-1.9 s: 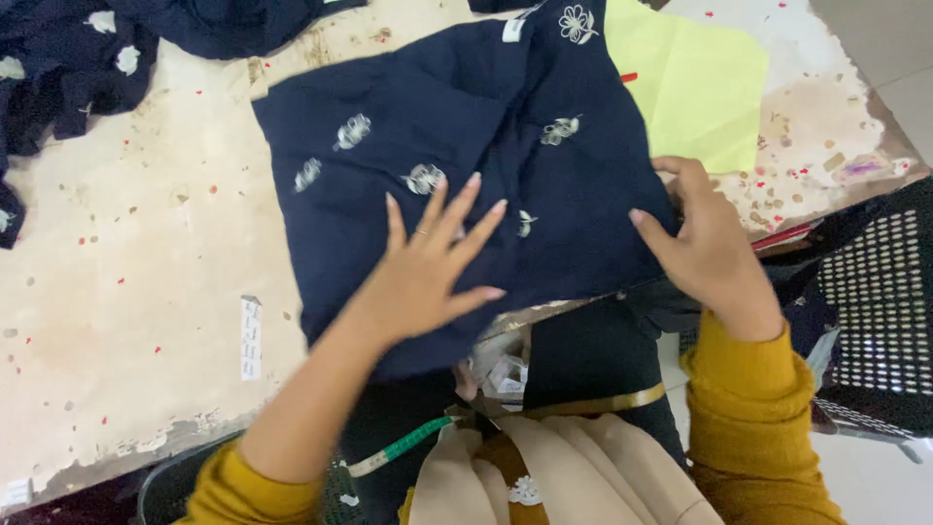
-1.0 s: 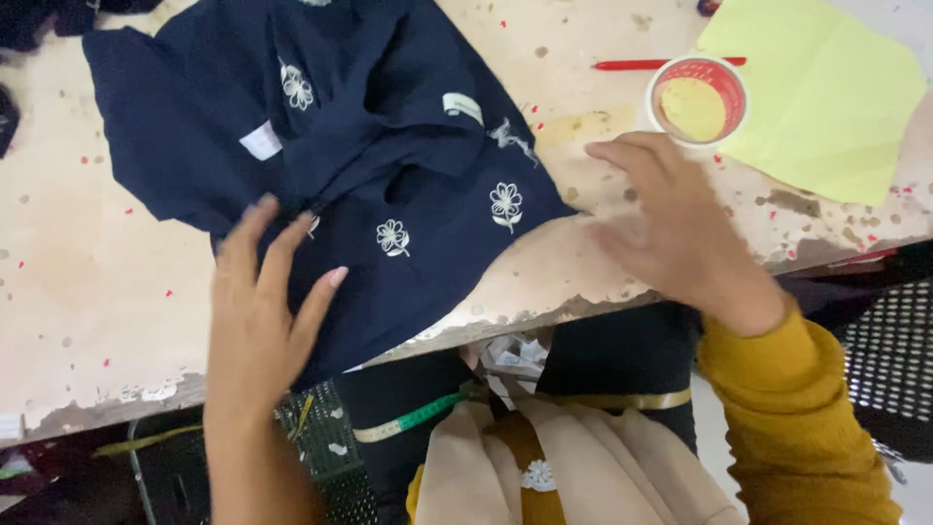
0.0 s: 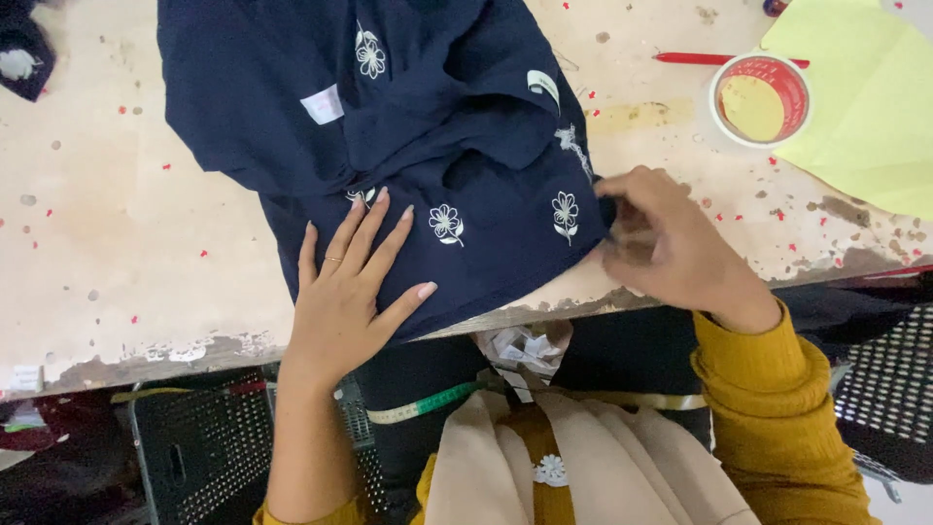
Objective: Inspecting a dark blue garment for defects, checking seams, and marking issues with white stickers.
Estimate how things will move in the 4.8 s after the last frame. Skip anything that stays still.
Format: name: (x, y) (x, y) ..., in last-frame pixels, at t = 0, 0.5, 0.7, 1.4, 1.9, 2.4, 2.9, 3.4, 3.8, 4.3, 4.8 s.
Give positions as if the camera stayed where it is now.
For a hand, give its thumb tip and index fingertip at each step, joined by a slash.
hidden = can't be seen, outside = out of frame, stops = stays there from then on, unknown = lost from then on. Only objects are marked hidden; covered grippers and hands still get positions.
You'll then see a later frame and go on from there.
dark blue garment with white flowers: (394, 146) (399, 147) (416, 145) (409, 142) (430, 164) (430, 191) (425, 194) (424, 194) (417, 199) (420, 200) (424, 187)
left hand: (428, 287)/(412, 213) (378, 139)/(336, 92) outside (366, 22)/outside (401, 344)/(384, 310) (385, 359)/(384, 336) (345, 325)/(348, 334) (350, 313)/(349, 302) (340, 309)/(380, 322) (401, 368)/(378, 324) (342, 321)/(350, 319)
right hand: (596, 252)/(597, 204) (580, 254)/(596, 224) (581, 254)/(593, 225) (585, 258)/(600, 218) (631, 250)/(642, 208) (663, 193)/(649, 191) (661, 129)/(669, 156) (658, 138)/(676, 147) (618, 199)/(594, 200) (679, 254)/(656, 216) (658, 249)/(633, 213)

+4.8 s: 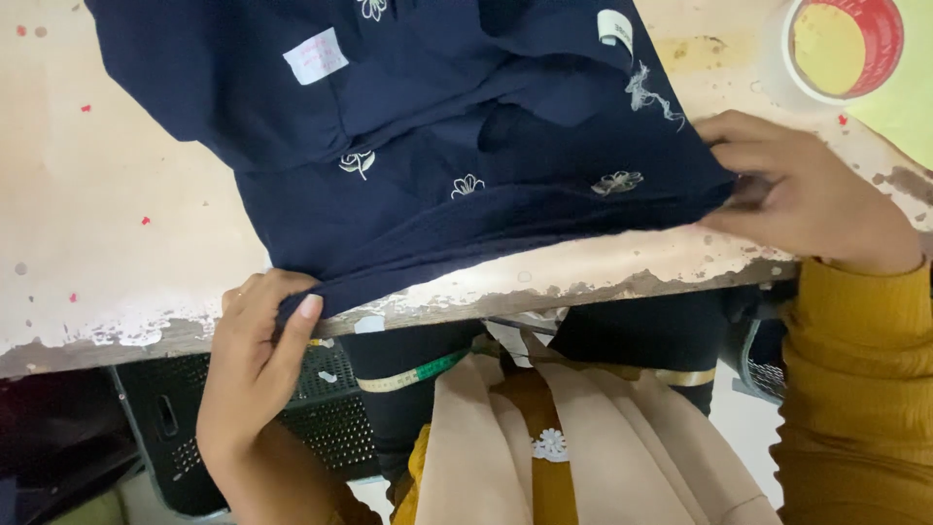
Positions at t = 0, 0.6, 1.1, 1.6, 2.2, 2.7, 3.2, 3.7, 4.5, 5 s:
dark blue garment with white flowers: (408, 139) (402, 138) (404, 139) (409, 148) (409, 144) (376, 99) (458, 32) outside (423, 151) (424, 123)
left hand: (312, 302)/(322, 298) (290, 288)/(313, 287) (314, 307)/(312, 301) (344, 340)/(353, 355) (354, 356)/(368, 367) (218, 154)/(180, 37) (274, 120)/(290, 73) outside (315, 170)/(247, 220) (492, 86)/outside
right hand: (691, 223)/(665, 177) (695, 89)/(693, 150) (707, 108)/(685, 134) (687, 198)/(665, 123) (708, 197)/(687, 163) (579, 246)/(561, 237) (537, 65)/(579, 34) outside (630, 31)/(612, 31) outside

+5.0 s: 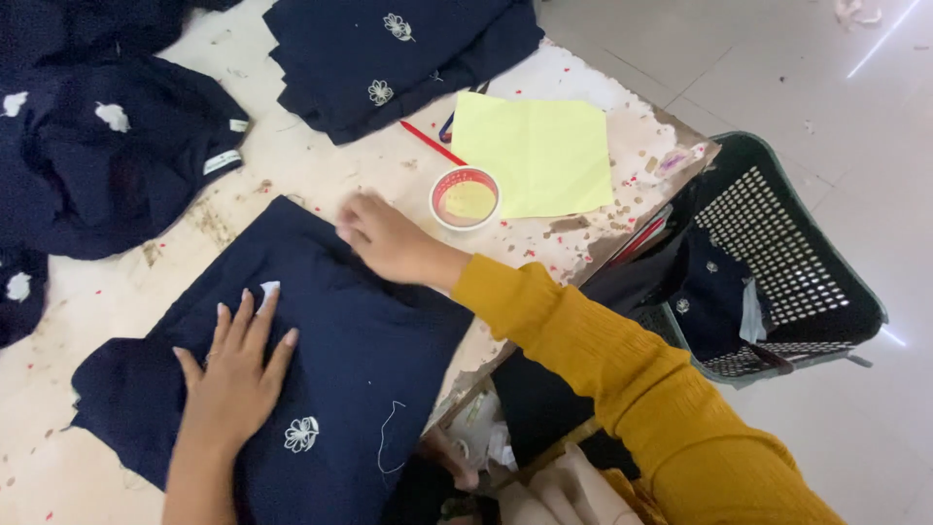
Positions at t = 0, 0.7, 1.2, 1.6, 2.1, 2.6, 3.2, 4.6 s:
dark blue garment with white flowers: (292, 372) (329, 332) (334, 305) (350, 291) (342, 285) stops
white tape roll with red core: (465, 200) (462, 202) (445, 180) (433, 197) (308, 192) (283, 265) (277, 277) (231, 306)
left hand: (291, 338)/(273, 289) (341, 280)/(304, 242) (353, 272)/(310, 242) (378, 252)/(328, 222) (271, 219)/(294, 184) (267, 295)/(294, 282) (279, 297)/(287, 287) (248, 289)/(249, 302)
right hand: (337, 235)/(334, 225) (455, 244)/(456, 217) (449, 230)/(449, 217) (440, 246)/(439, 235) (335, 141)/(322, 166) (319, 259)/(295, 223) (302, 307)/(268, 257) (309, 317)/(290, 290)

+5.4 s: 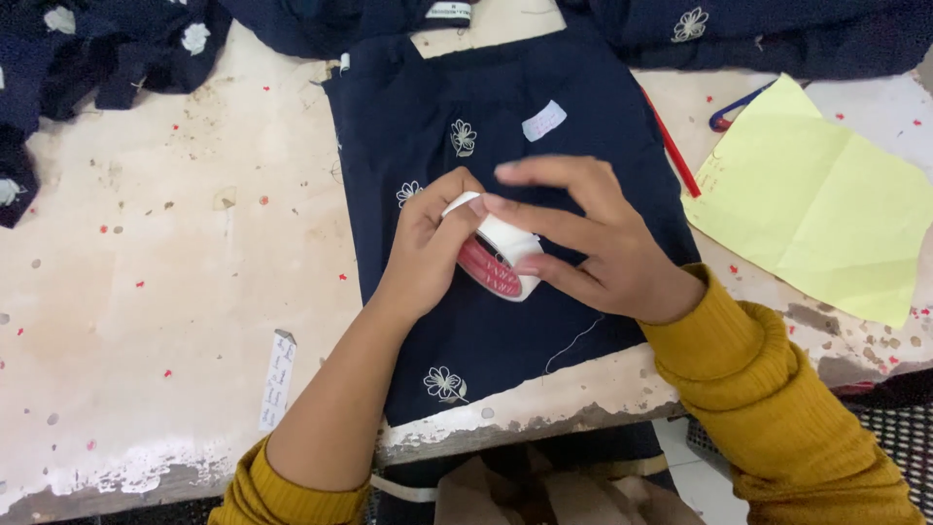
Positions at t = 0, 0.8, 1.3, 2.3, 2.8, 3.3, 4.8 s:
dark blue garment with white flowers: (496, 211) (496, 211) (496, 211) (488, 225) (492, 222) (497, 225) (501, 229)
white tape roll with red core: (496, 248) (489, 208) (492, 205) (232, 324) stops
strip of white tape: hidden (578, 196) (572, 249) (608, 251) (513, 180) (508, 268) (503, 250)
left hand: (482, 197)/(477, 225) (539, 247)/(490, 162) (545, 225)/(479, 160) (490, 341)/(429, 265) (520, 321)/(497, 212) (523, 329)/(466, 189) (536, 361)/(520, 290)
right hand: (523, 253)/(504, 202) (530, 234)/(567, 190) (524, 204)/(571, 238) (582, 260)/(566, 248) (492, 186)/(482, 162) (485, 282)/(461, 258) (490, 212)/(519, 168)

